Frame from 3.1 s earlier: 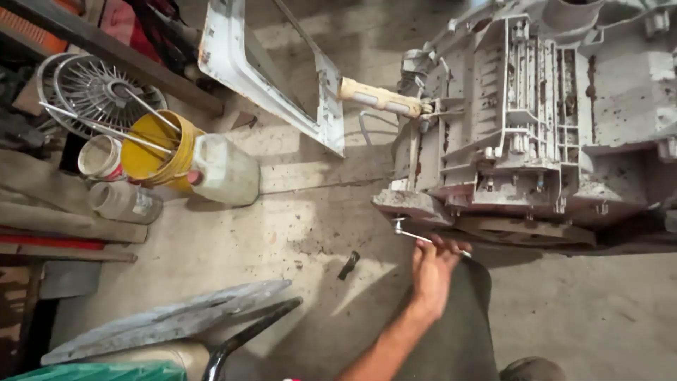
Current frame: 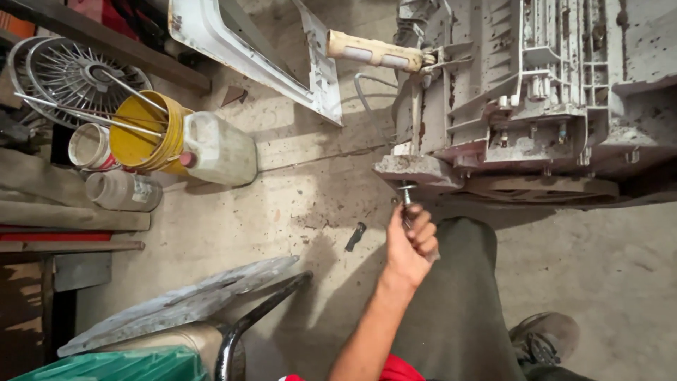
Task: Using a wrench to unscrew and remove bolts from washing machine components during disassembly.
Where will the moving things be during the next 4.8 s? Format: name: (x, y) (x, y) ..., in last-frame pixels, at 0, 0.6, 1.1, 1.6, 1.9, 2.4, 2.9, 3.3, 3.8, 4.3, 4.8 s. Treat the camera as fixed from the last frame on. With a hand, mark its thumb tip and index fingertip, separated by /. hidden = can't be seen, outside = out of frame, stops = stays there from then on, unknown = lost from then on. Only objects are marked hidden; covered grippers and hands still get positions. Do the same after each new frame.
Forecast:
small silver wrench: (410, 224) (390, 228) (394, 224) (431, 246) (426, 257) (426, 256) (559, 289) (529, 277) (535, 270) (602, 284) outside
bolt with large round washer: (406, 190) (396, 216) (411, 217) (459, 249) (456, 269) (459, 267) (621, 285) outside hidden hidden hidden
left hand: (400, 201)/(412, 213) (395, 217)/(404, 216) (412, 220)/(415, 216) (453, 254)/(456, 244) (456, 272)/(453, 261) (456, 269)/(453, 254) (590, 295)/(597, 257) (551, 288)/(547, 293) (540, 264)/(548, 275) (602, 270)/(602, 268) outside

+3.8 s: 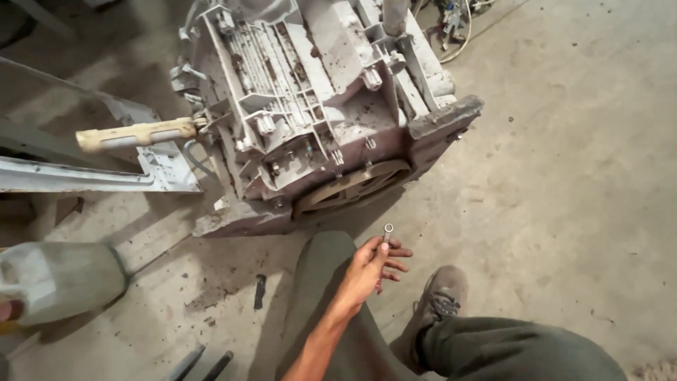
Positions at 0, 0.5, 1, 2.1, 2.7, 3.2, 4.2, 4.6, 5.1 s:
small silver wrench: (385, 249) (428, 234) (482, 225) (464, 142) (458, 149) (482, 146) (427, 204) (414, 204) (406, 201)
left hand: (384, 243)/(397, 247) (421, 224)/(424, 221) (496, 223)/(493, 218) (280, 79)/(272, 58) (263, 103)/(259, 75) (247, 114)/(246, 90) (267, 99)/(272, 80) (279, 101)/(287, 78) (276, 103)/(282, 85)
right hand: (571, 305)/(574, 308) (516, 299)/(517, 289) (488, 228)/(465, 224) (462, 148)/(466, 142) (458, 151)/(457, 168) (482, 150)/(510, 148) (430, 202)/(425, 202) (416, 194)/(419, 198) (414, 189)/(416, 200)

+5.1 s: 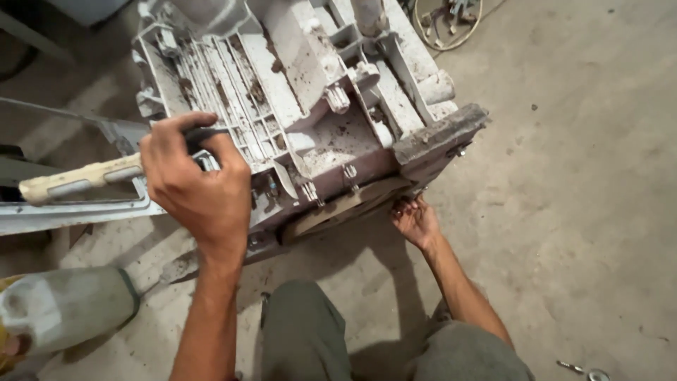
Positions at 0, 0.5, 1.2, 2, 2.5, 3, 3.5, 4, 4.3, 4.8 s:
small silver wrench: (408, 204) (407, 204) (412, 200) (414, 206) (409, 204) (413, 198) (414, 196) (414, 197) (412, 204) (425, 194)
left hand: (204, 138)/(202, 119) (204, 131)/(206, 113) (200, 133)/(201, 117) (196, 142)/(199, 131) (202, 141)/(205, 126) (197, 144)/(201, 129) (196, 144)/(199, 133) stops
right hand: (417, 190)/(419, 203) (421, 192)/(410, 213) (411, 203)/(411, 197) (417, 200)/(414, 202) (414, 199)/(420, 199) (416, 195)/(411, 197) (414, 197)/(412, 191) (413, 196)/(416, 194) (414, 196)/(410, 189) (427, 187)/(421, 188)

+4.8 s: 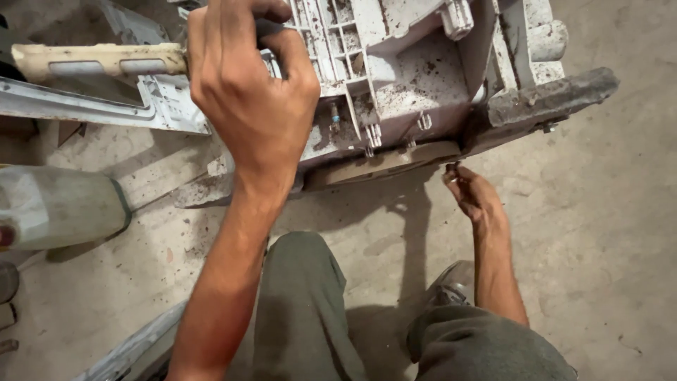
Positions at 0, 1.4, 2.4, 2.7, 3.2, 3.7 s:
small silver wrench: (455, 175) (441, 187) (338, 209) (317, 200) stops
left hand: (265, 28)/(276, 6) (266, 26)/(276, 1) (285, 229)/(288, 227) (315, 201)/(311, 198) (306, 193)/(310, 195) (308, 195)/(313, 200)
right hand: (460, 167)/(452, 167) (436, 183)/(444, 183) (342, 213)/(338, 207) (322, 198)/(322, 195) stops

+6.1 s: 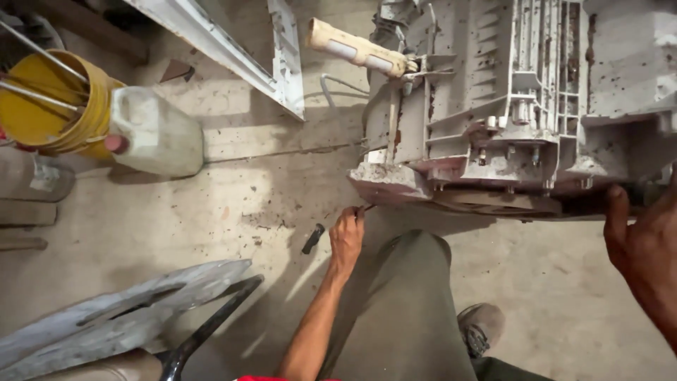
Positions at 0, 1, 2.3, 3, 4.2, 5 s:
left hand: (362, 213)/(358, 211) (372, 217)/(353, 210) (361, 221)/(368, 214) (357, 233)/(371, 225) (357, 213)/(353, 210) (364, 217)/(358, 217)
right hand: (623, 189)/(673, 168) (629, 199)/outside (631, 206)/outside (631, 208)/outside (630, 198)/outside (628, 201)/outside

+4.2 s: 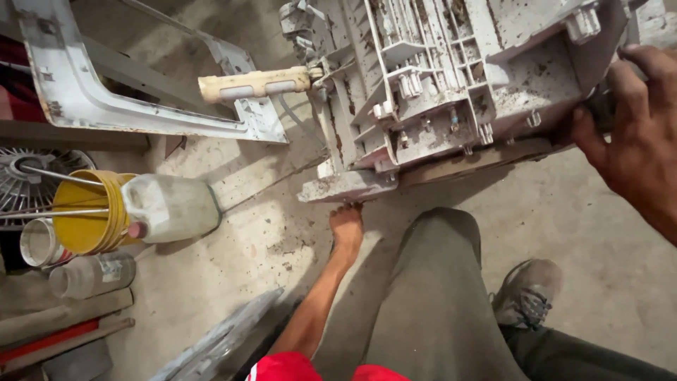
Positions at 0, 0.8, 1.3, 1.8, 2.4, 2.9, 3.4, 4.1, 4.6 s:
small silver wrench: (349, 207) (356, 211) (355, 205) (352, 208) (349, 208) (360, 218) (355, 210) (369, 210) (356, 209)
left hand: (358, 209)/(354, 207) (363, 211)/(358, 214) (366, 210)/(362, 210) (361, 212)/(358, 208) (363, 207)/(361, 201) (363, 221)/(363, 213) (358, 221)/(360, 208) (367, 222)/(375, 211) (360, 214)/(357, 207)
right hand: (581, 105)/(612, 57) (582, 108)/(615, 64) (586, 108)/(620, 63) (583, 109)/(614, 67) (580, 107)/(604, 63) (584, 112)/(610, 67) (587, 107)/(609, 63) (583, 111)/(606, 68) (583, 114)/(605, 69)

